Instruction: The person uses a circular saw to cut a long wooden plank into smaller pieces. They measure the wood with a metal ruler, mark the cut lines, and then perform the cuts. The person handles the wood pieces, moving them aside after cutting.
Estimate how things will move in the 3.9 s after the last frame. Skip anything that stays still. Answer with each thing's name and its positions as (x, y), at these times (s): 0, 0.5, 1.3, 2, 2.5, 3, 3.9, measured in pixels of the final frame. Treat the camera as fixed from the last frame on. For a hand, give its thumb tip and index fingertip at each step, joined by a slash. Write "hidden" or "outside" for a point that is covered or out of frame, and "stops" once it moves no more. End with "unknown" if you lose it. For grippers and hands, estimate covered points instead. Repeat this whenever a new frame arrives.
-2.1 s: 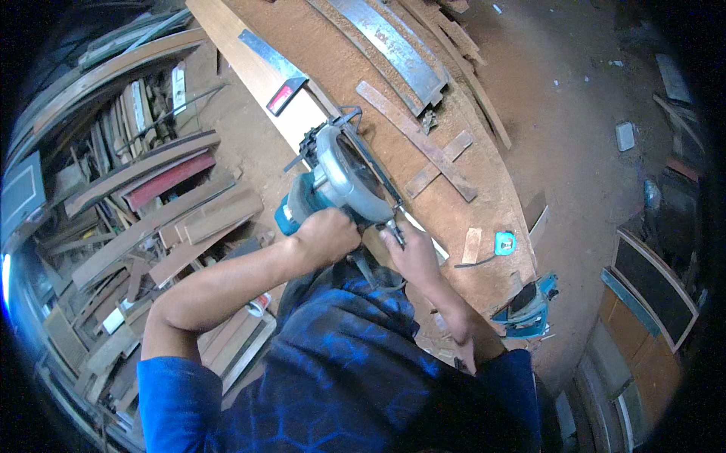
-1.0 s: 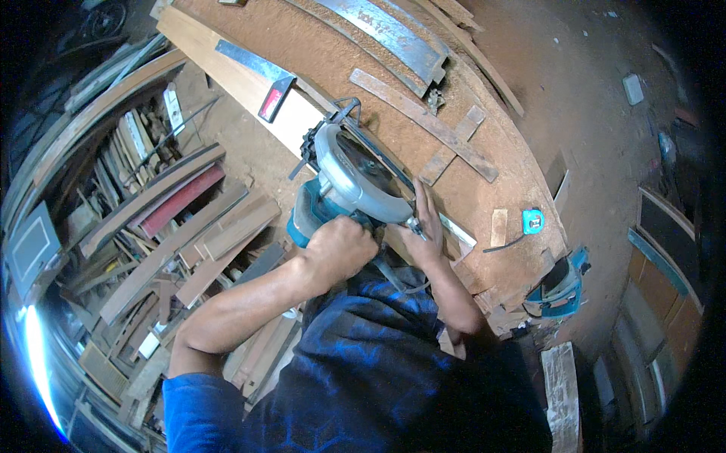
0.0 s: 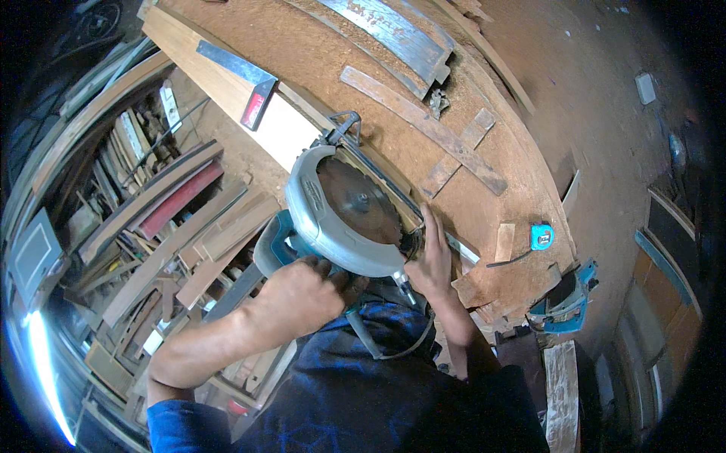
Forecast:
teal and silver circular saw with wooden guide fence: (338, 215) (344, 226) stops
left hand: (318, 305)/(342, 284) (338, 310)/(364, 285) (335, 309)/(362, 289) (337, 313)/(357, 294) (344, 314)/(353, 296) (343, 311)/(355, 293) (347, 309)/(352, 294)
right hand: (397, 249)/(428, 204) (400, 258)/(432, 212) (400, 260)/(429, 213) (397, 261)/(430, 214) (410, 309)/(428, 286) (422, 297)/(413, 301) (412, 292)/(419, 300)

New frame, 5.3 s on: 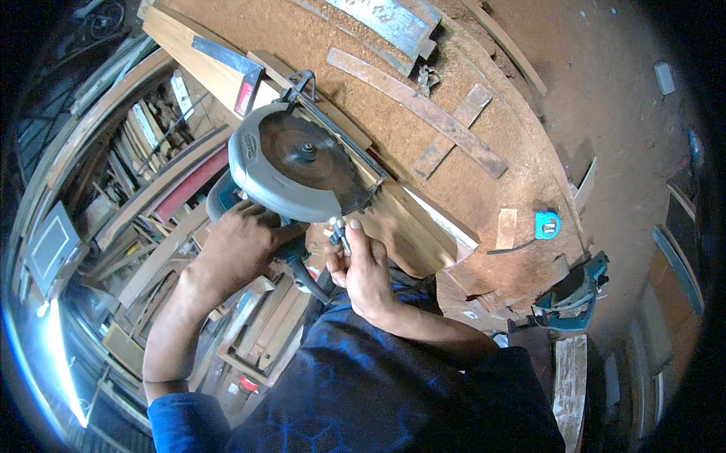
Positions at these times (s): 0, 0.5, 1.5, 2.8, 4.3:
teal and silver circular saw with wooden guide fence: (289, 168) (286, 163) (264, 275) (215, 141) (222, 139)
left hand: (274, 248)/(297, 228) (280, 239)/(301, 221) (195, 176)/(210, 158) (170, 103)/(188, 103) (173, 104)/(189, 97)
right hand: (359, 215)/(334, 249) (359, 209)/(334, 241) (325, 376)/(344, 323) (365, 90)/(368, 87) (226, 114)/(222, 105)

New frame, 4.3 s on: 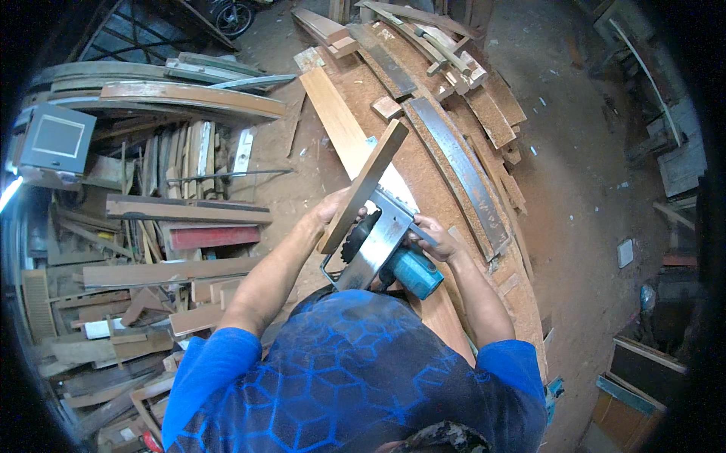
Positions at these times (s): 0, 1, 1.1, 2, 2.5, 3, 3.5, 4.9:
left hand: (358, 188)/(371, 194) (365, 180)/(378, 187) (363, 181)/(374, 189) (360, 187)/(373, 194) (360, 185)/(371, 186) (359, 183)/(369, 187) (355, 181)/(367, 184) (369, 185)/(390, 197)
right hand: (407, 233)/(399, 222) (426, 216)/(423, 210) (428, 211)/(419, 207) (427, 218)/(413, 213) (430, 235)/(409, 220) (449, 233)/(415, 230) (446, 230)/(415, 226) (447, 186)/(442, 195)

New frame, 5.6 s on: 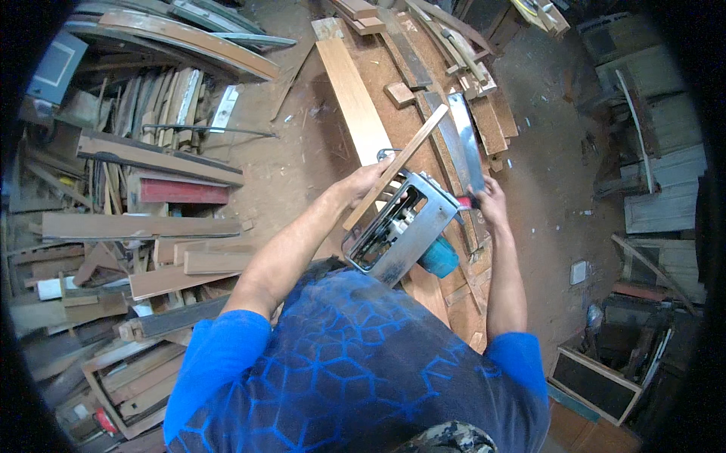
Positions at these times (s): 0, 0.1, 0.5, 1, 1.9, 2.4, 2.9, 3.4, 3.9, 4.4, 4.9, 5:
metal try square with red and black handle: (468, 159) (484, 172) (485, 222) (453, 234) (448, 269) (451, 253) (453, 242) (455, 234) (507, 214) (449, 232) (438, 234) (439, 234)
left hand: (393, 154)/(410, 172) (392, 153)/(408, 170) (403, 154)/(416, 173) (381, 157)/(397, 170) stops
right hand: (475, 190)/(478, 176) (496, 202)/(492, 196) (505, 240)/(501, 249) (464, 225)/(468, 226) (447, 195)/(435, 188) (444, 214)/(443, 210) (469, 210)/(459, 212) (456, 249)/(467, 247) (506, 237)/(509, 237) (468, 250)/(472, 250) (458, 252)/(464, 251) (460, 250)/(466, 250)

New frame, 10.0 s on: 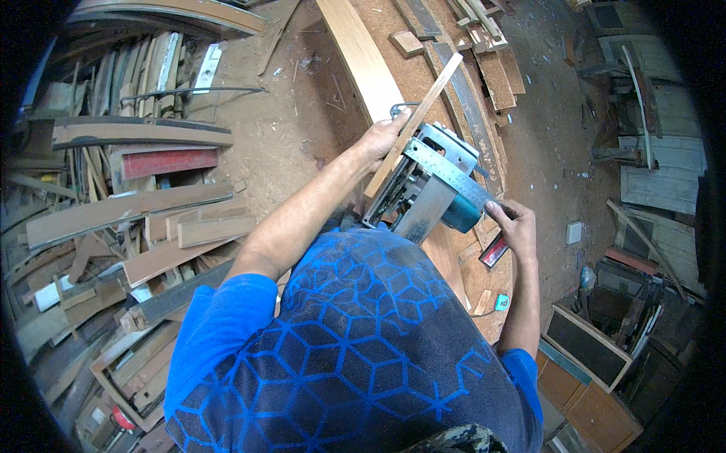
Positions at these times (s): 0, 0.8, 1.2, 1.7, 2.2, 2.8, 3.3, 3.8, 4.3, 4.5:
metal try square with red and black handle: (465, 187) (463, 187) (462, 189) (459, 192) (460, 191) (565, 178) (562, 177) (492, 173) (467, 192) (467, 192)
right hand: (491, 207)/(494, 207) (488, 206)/(492, 206) (487, 209)/(491, 208) (484, 213)/(489, 211) (485, 213)/(490, 211) (552, 194)/(543, 198) (546, 188)/(538, 190) (511, 199)/(512, 203) (490, 213)/(496, 215) (491, 215)/(496, 217)

